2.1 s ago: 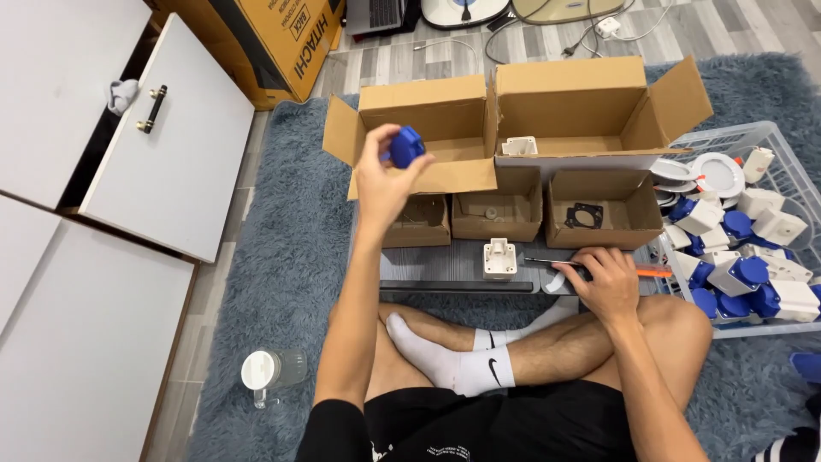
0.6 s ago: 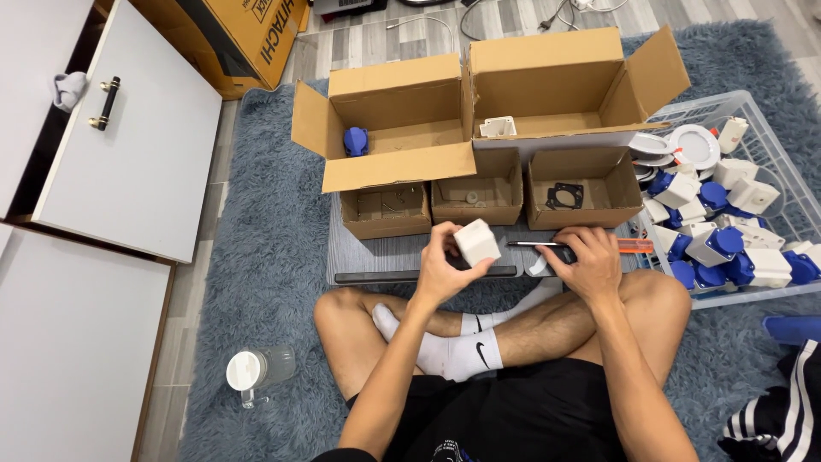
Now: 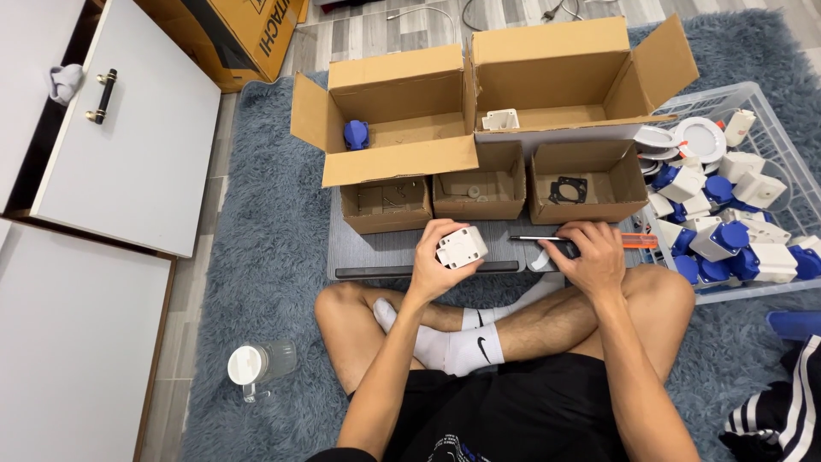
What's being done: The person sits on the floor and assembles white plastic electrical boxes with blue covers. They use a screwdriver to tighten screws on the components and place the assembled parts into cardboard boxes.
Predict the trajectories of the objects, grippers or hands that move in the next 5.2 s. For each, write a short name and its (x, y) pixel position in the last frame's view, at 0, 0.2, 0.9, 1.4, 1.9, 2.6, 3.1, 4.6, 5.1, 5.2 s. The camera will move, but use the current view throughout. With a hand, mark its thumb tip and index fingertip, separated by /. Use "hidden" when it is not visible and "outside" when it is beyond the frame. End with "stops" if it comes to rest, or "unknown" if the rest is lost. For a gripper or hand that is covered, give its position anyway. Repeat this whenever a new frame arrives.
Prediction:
white plastic electrical box: (462, 248) (466, 246) (475, 250) (484, 258) (491, 261) stops
left hand: (481, 263)/(463, 225) (483, 263)/(464, 226) (482, 268)/(474, 226) (482, 267)/(482, 229) stops
right hand: (545, 238)/(559, 238) (545, 238)/(559, 238) (535, 279)/(541, 255) (551, 258)/(561, 257) (528, 247)/(541, 238) (504, 241)/(503, 237) (499, 234)/(495, 234) stops

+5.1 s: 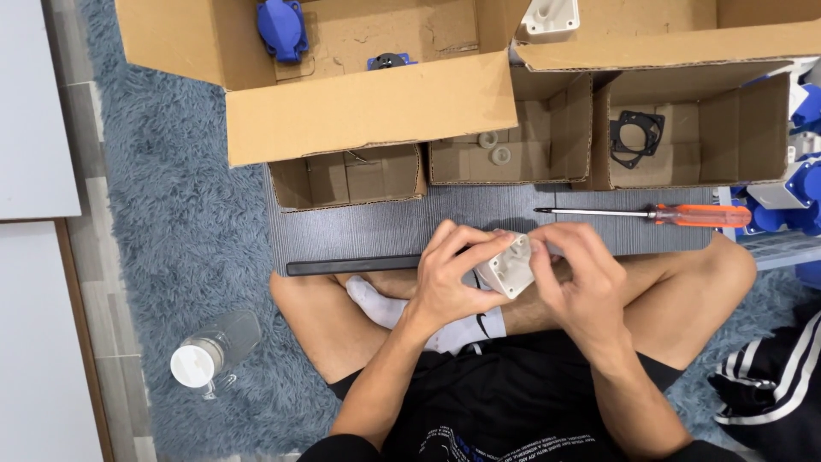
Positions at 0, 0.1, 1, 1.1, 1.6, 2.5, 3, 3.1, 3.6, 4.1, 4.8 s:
white plastic electrical box: (508, 266) (506, 265) (507, 265) (506, 265) (506, 266) (513, 264) (517, 262) (518, 261) (500, 250) (525, 259) (527, 257)
left hand: (523, 277)/(514, 239) (523, 279)/(514, 239) (522, 276)/(508, 243) (523, 274)/(509, 240) (520, 274)/(508, 242) (525, 278)/(508, 244) (526, 275)/(510, 240) (528, 275)/(512, 238) (512, 269)/(488, 224) (522, 282)/(511, 235) (524, 281)/(517, 236)
right hand: (535, 236)/(529, 235) (528, 240)/(525, 239) (534, 240)/(531, 236) (532, 241)/(529, 237) (533, 246)/(527, 242) (543, 251)/(541, 248) (576, 253)/(574, 249) (575, 255)/(573, 250) (574, 258)/(574, 252) (572, 252)/(576, 245) (556, 264)/(553, 259)

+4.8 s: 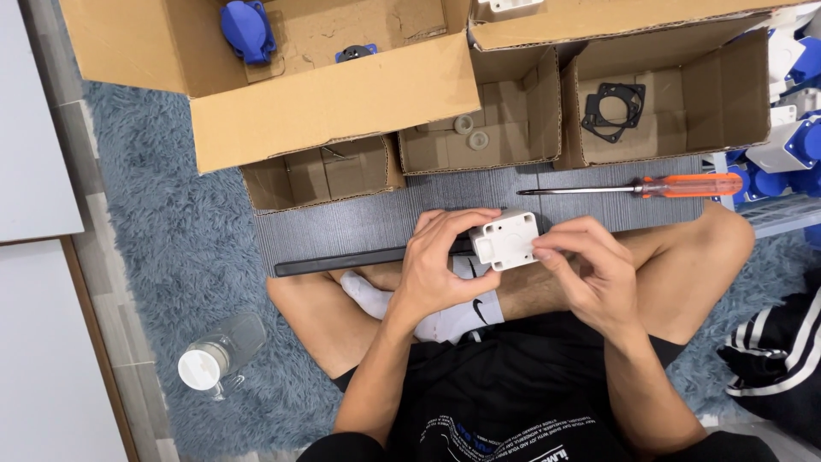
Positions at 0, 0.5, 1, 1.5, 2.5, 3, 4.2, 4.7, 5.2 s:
left hand: (505, 265)/(493, 220) (507, 266)/(499, 214) (512, 268)/(506, 215) (515, 270)/(510, 213) (514, 272)/(511, 217) (515, 271)/(513, 219) (515, 274)/(511, 221) (508, 272)/(503, 224) (507, 272)/(505, 226)
right hand: (538, 246)/(534, 241) (531, 248)/(526, 243) (530, 245)/(523, 243) (534, 248)/(525, 245) (530, 254)/(524, 252) (531, 254)/(524, 252) (534, 254)/(527, 252) (514, 227)/(510, 225) (515, 226)/(510, 231)

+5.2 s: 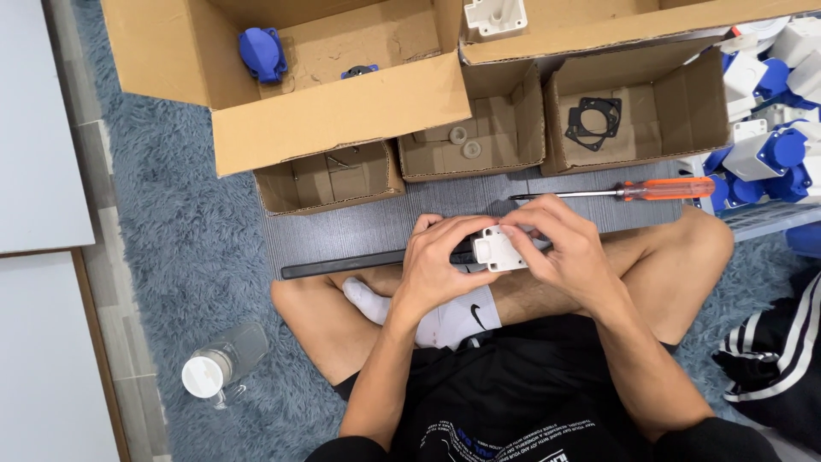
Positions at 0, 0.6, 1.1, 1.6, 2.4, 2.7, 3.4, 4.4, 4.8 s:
white plastic electrical box: (502, 249) (499, 247) (497, 244) (494, 241) (472, 218) outside outside stops
white socket box with blue cover: (763, 151) (763, 151) (763, 151) (763, 151) (763, 151) (763, 151) (763, 151) (774, 164) (708, 243)
left hand: (500, 267)/(497, 223) (505, 271)/(496, 225) (508, 276)/(497, 228) (506, 279)/(497, 228) (498, 272)/(487, 195) (552, 66)/outside (560, 182)/(586, 158) (514, 248)/(511, 211) (505, 261)/(505, 229)
right hand: (506, 222)/(502, 226) (506, 225)/(501, 225) (506, 227)/(501, 226) (507, 226)/(502, 226) (530, 228)/(526, 225) (530, 233)/(529, 231) (544, 240)/(541, 235) (764, 161)/(810, 147) (691, 273)/(758, 232)

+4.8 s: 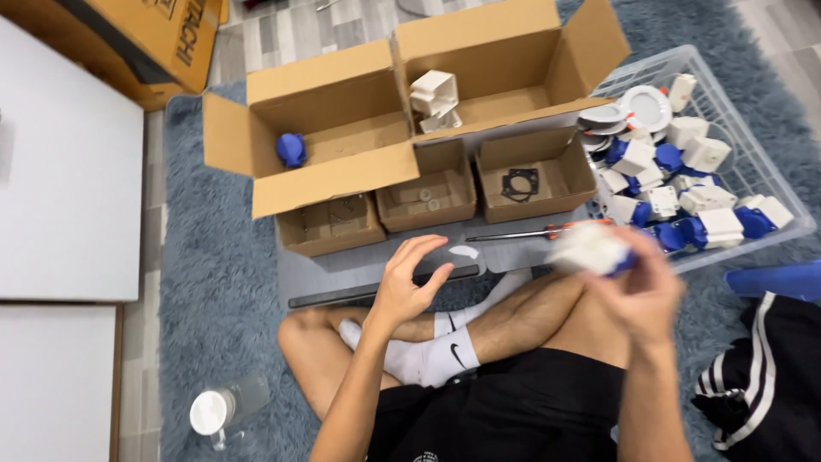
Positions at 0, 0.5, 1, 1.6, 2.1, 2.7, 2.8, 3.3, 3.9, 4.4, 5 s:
orange-handled screwdriver: (543, 232) (543, 232) (543, 232) (543, 232) (543, 232) (543, 232) (543, 232) (543, 232) (543, 232) (547, 235) (528, 264)
white socket box with blue cover: (593, 249) (425, 254) stops
small white rubber grommet: hidden (416, 251) (419, 252) hidden hidden hidden hidden (412, 223) (426, 184) stops
left hand: (448, 265)/(447, 243) (413, 258)/(416, 241) (423, 258)/(414, 242) (413, 259)/(422, 245) (416, 258)/(431, 245) (412, 257)/(425, 246) (414, 255)/(423, 246) (419, 229)/(408, 233) (435, 262)/(429, 243) stops
right hand: (583, 270)/(615, 235) (426, 270)/(421, 240) (427, 271)/(422, 240) (426, 270)/(422, 239) (427, 269)/(426, 237) (426, 271)/(423, 239) (425, 270)/(422, 238) (425, 270)/(423, 238) (482, 265)/(481, 242) (571, 246)/(575, 233) (564, 260)/(566, 259)

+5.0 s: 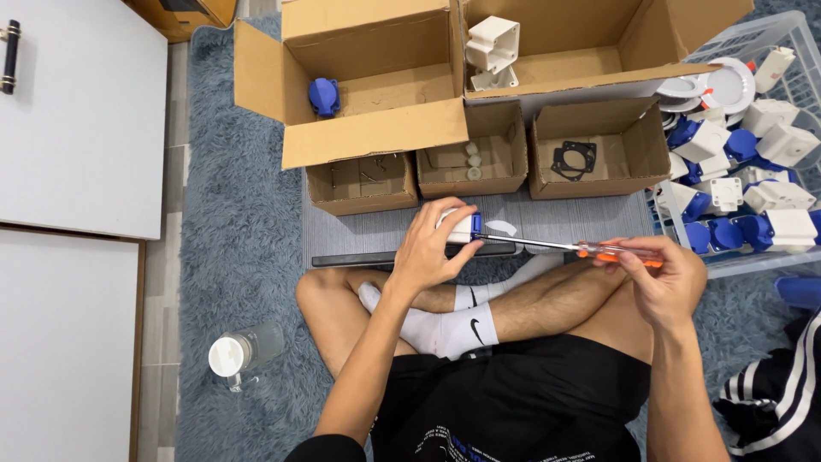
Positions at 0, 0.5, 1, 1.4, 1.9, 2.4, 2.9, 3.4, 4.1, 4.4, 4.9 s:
right hand: (620, 248)/(622, 248) (619, 246)/(616, 243) (608, 260)/(610, 243) (615, 244)/(596, 245) (597, 267)/(603, 238) (602, 263)/(605, 250) (605, 258)/(606, 246) (607, 257)/(609, 245) (603, 264)/(608, 237) (611, 248)/(609, 242) (613, 245)/(607, 247)

